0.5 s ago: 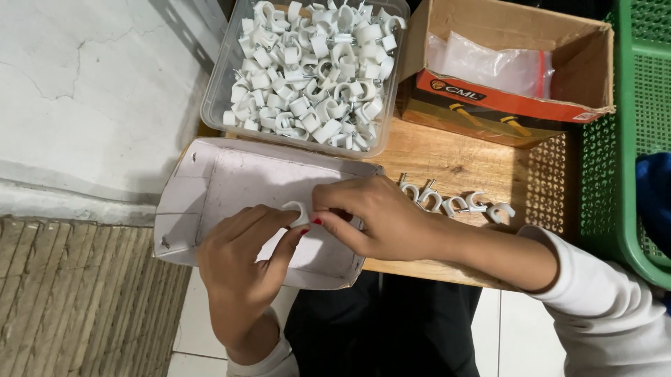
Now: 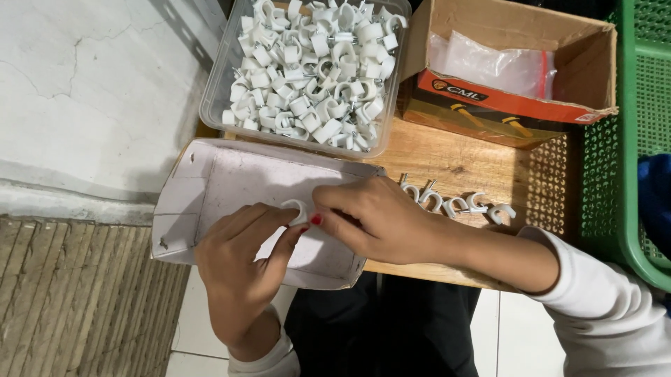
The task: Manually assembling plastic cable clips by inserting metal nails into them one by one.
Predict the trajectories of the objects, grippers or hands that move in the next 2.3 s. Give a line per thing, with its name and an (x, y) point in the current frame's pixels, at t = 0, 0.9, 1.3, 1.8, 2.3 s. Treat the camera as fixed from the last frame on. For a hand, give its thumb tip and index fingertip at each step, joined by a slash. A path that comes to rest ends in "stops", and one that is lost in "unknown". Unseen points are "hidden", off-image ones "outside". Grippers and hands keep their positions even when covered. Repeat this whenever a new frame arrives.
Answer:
right hand: (321, 216)/(339, 225) (327, 215)/(320, 206) (319, 210)/(327, 210) stops

